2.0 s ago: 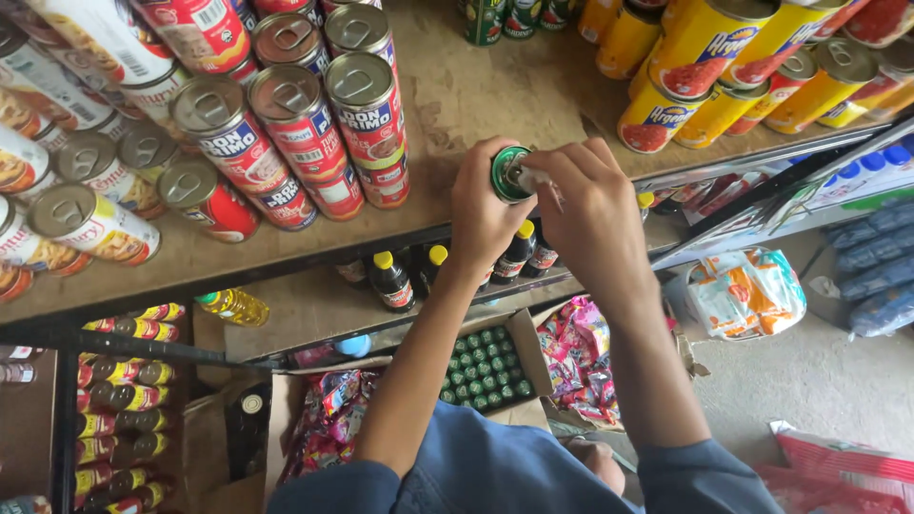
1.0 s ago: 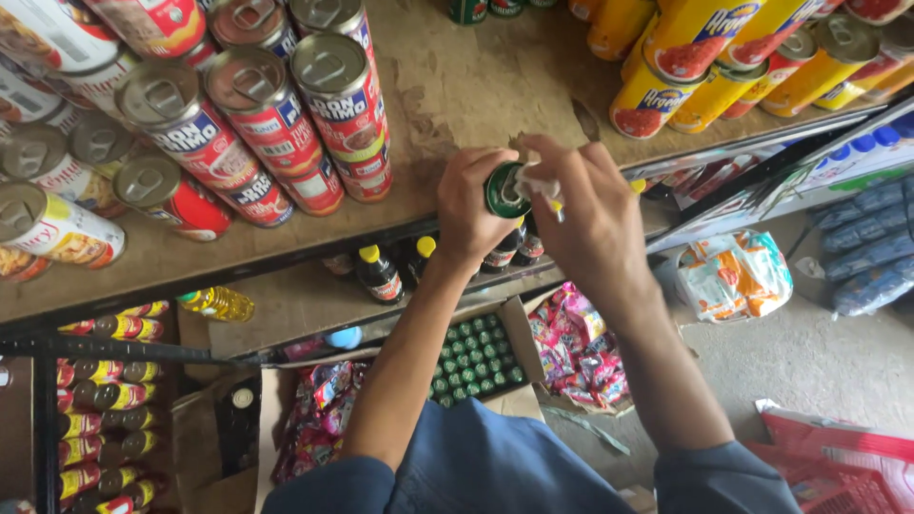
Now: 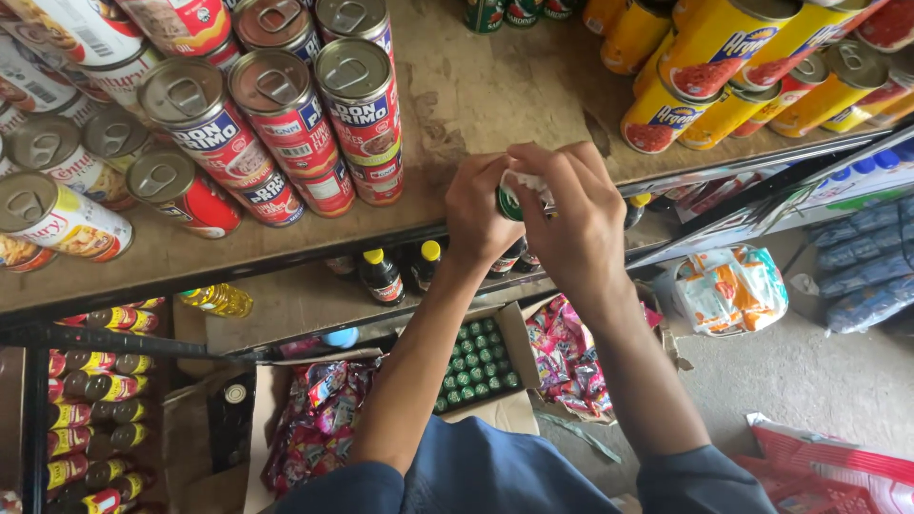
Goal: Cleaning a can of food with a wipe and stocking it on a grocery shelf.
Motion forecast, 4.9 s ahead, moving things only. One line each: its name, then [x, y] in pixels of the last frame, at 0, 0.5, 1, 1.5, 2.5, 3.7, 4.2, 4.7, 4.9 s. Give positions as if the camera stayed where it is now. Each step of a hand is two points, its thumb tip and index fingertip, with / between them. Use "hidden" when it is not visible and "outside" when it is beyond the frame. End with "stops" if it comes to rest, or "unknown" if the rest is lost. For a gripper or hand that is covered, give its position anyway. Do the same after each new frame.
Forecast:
green sardine can: [510, 198] [526, 202] [535, 199] [541, 199] [541, 188] [542, 187] [533, 193] [533, 190] [536, 178]
crumpled white wipe: [530, 187] [555, 201] [568, 213] [576, 224] [565, 211] [575, 190] [566, 203] [565, 187] [545, 204]
left hand: [527, 176]/[519, 171] [545, 176]/[536, 158] [540, 175]/[544, 162] [552, 175]/[552, 161] [540, 171]/[547, 154] [547, 171]/[548, 152] [549, 166]/[546, 153] [541, 163]/[544, 149] [554, 166]/[542, 149]
right hand: [512, 168]/[511, 155] [540, 183]/[539, 173] [554, 202]/[558, 188] [558, 220]/[568, 183] [562, 201]/[555, 197] [571, 175]/[567, 170] [553, 173]/[546, 174] [560, 174]/[554, 163] [544, 197]/[533, 186]

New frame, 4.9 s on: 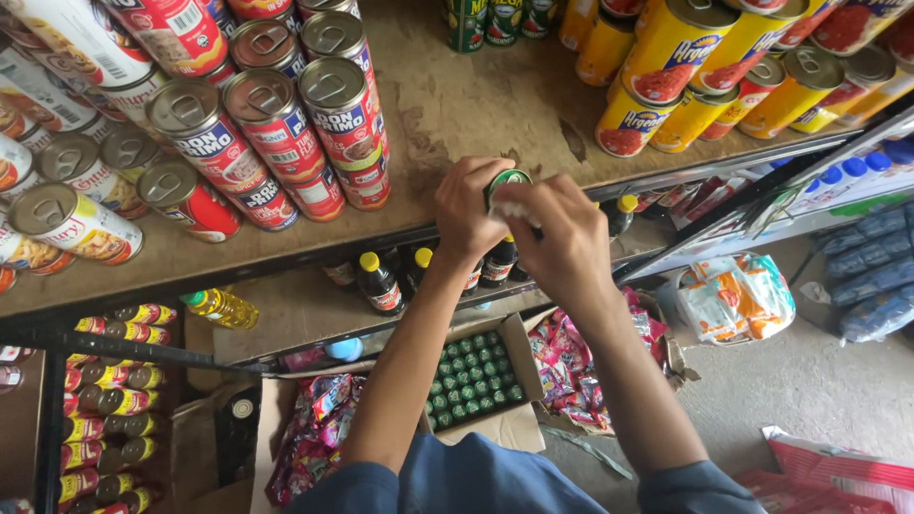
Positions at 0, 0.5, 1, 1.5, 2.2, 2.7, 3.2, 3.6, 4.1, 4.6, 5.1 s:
green sardine can: [507, 190] [505, 194] [499, 194] [510, 190] [512, 188] [504, 187] [506, 184] [481, 187] [499, 283] [509, 301] [510, 308]
crumpled white wipe: [510, 211] [533, 224] [519, 190] [527, 206] [542, 198] [520, 198] [544, 199] [558, 248] [541, 324] [514, 365] [541, 337]
left hand: [522, 178]/[511, 163] [513, 178]/[508, 160] [513, 172]/[508, 156] [516, 177]/[515, 158] [522, 176]/[513, 153] [521, 169]/[509, 151] [521, 176]/[501, 149] [520, 169]/[462, 153] [464, 251]/[494, 249] [474, 275]/[516, 276] [478, 277]/[504, 281]
right hand: [510, 205]/[497, 195] [524, 213]/[511, 206] [515, 180]/[506, 173] [519, 201]/[510, 186] [537, 189]/[526, 185] [531, 205]/[518, 173] [548, 208]/[540, 191] [560, 259]/[561, 244] [552, 324]/[544, 327] [522, 370]/[514, 373] [551, 346]/[540, 349]

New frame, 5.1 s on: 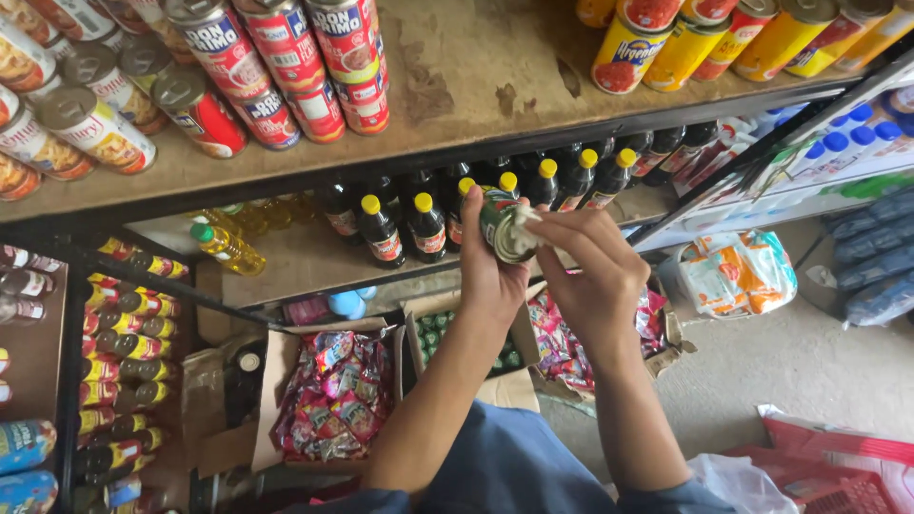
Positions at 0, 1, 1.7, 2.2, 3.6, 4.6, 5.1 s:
green sardine can: [506, 226] [501, 228] [502, 228] [504, 238] [511, 212] outside outside
crumpled white wipe: [527, 218] [499, 251] [498, 256] [523, 226] [503, 242] [495, 90] [497, 102]
left hand: [475, 191]/[501, 203] [476, 207]/[507, 216] [472, 200]/[516, 209] [472, 203]/[501, 212] [482, 187]/[530, 204] outside outside
right hand: [537, 231]/[525, 226] [510, 255]/[500, 248] [513, 260]/[497, 253] [539, 236]/[518, 234] [518, 249]/[503, 240] [509, 96]/[501, 88] [515, 109]/[503, 103]

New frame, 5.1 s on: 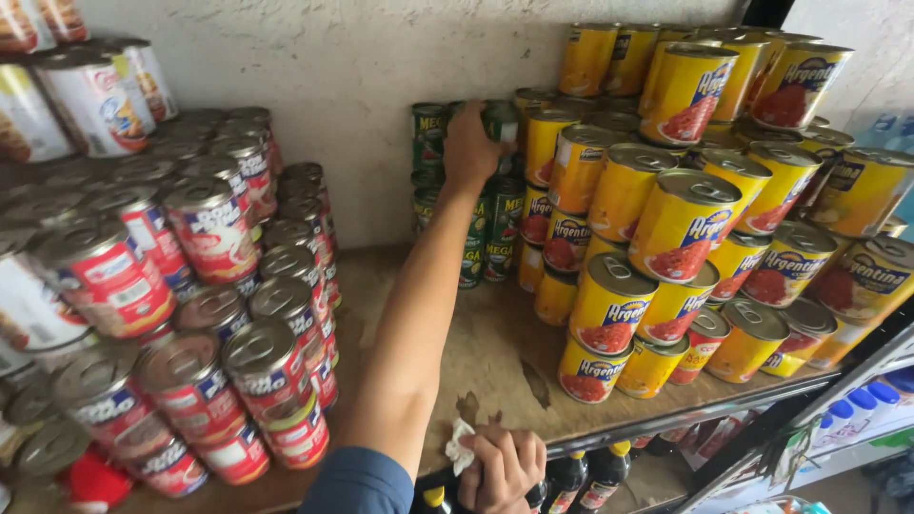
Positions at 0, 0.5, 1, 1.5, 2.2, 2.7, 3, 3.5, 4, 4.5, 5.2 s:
green sardine can: [500, 128] [508, 130] [490, 151] [490, 151] [490, 151] [490, 151] [490, 151] [490, 151] hidden hidden hidden
crumpled white wipe: [460, 445] [459, 433] [459, 445] [452, 451] [452, 448] [449, 453] [451, 452] [447, 441] [509, 464] outside outside
left hand: [520, 146]/[486, 106] [520, 148]/[485, 122] [358, 187]/[361, 181] [400, 243]/[412, 229] [397, 242]/[417, 228] [397, 243]/[413, 230] [397, 242]/[415, 229] [400, 248]/[390, 245] [484, 470]/[489, 450] outside outside
right hand: [479, 459]/[467, 442] [478, 448]/[465, 428] [476, 457]/[465, 441] [475, 462]/[459, 448] [472, 459]/[457, 444] [473, 463]/[455, 448] [475, 462]/[455, 447] [460, 453]/[454, 437] [524, 473]/[521, 466] outside outside

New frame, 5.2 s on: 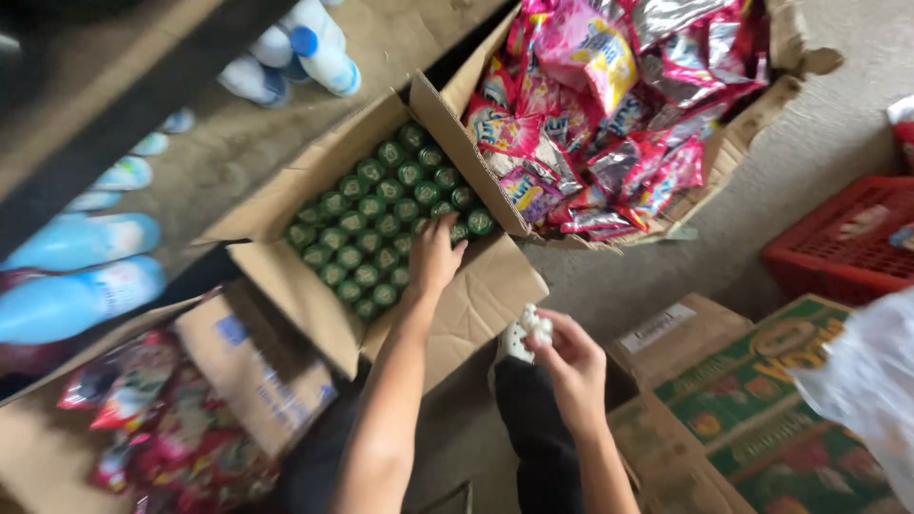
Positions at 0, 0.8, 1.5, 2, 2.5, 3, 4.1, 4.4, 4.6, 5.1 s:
crumpled white wipe: [534, 327] [535, 306] [437, 340] [465, 266] [476, 298] [473, 306] [458, 270] [455, 271] [459, 311] [463, 309]
green sardine can: [456, 231] [462, 246] [453, 345] [471, 262] [465, 238] [470, 231] [474, 269] [473, 287] [448, 255] [457, 252]
left hand: [465, 243]/[456, 215] [453, 259]/[439, 216] [419, 312]/[438, 283] [445, 236]/[459, 197] [432, 225]/[466, 175] [442, 219]/[462, 178] [452, 239]/[465, 197] [446, 258]/[462, 199] [422, 255]/[448, 194] [431, 244]/[439, 190]
right hand: [530, 338]/[534, 315] [536, 321]/[531, 295] [446, 345]/[428, 346] [485, 254]/[461, 252] [488, 297]/[479, 305] [482, 303]/[474, 312] [471, 269]/[468, 282] [469, 265]/[464, 269] [465, 312]/[464, 310] [471, 314]/[468, 313]

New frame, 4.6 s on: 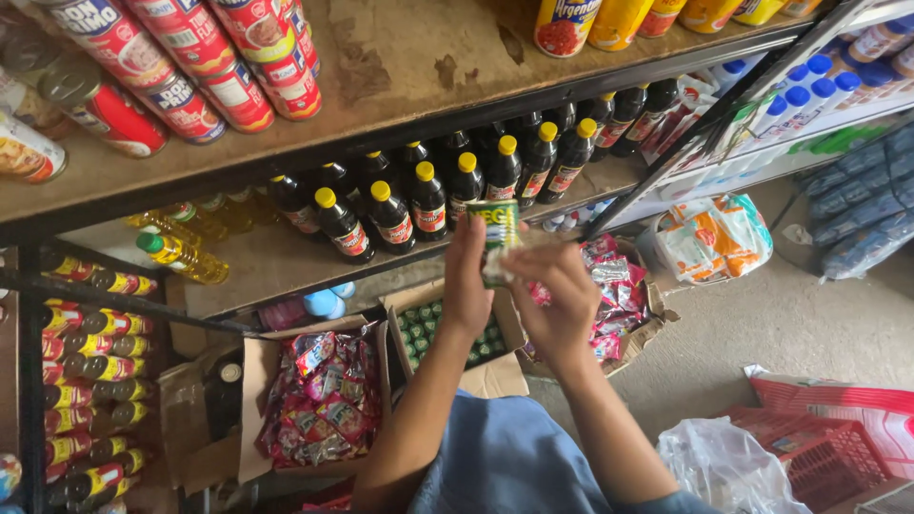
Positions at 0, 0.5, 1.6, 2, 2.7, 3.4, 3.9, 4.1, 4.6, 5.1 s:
crumpled white wipe: [500, 266] [500, 272] [527, 232] [557, 230] [709, 365] [659, 288] [482, 212] [463, 261] [501, 245] [513, 227]
green sardine can: [494, 238] [499, 241] [511, 258] [534, 261] [712, 338] [622, 302] [472, 252] [452, 231] [490, 223] [502, 251]
left hand: [480, 226]/[502, 199] [486, 225]/[495, 198] [491, 232]/[503, 208] [533, 229]/[535, 202] [713, 311]/[730, 322] [623, 273]/[638, 263] [466, 227]/[470, 202] [437, 212]/[430, 193] [481, 216]/[483, 196] [489, 221]/[503, 200]
right hand: [504, 268]/[505, 264] [504, 280]/[504, 274] [523, 239]/[534, 234] [553, 236]/[568, 232] [694, 360]/[715, 368] [647, 287]/[663, 287] [475, 215]/[491, 210] [452, 264]/[466, 259] [493, 248]/[505, 245] [503, 226]/[518, 225]

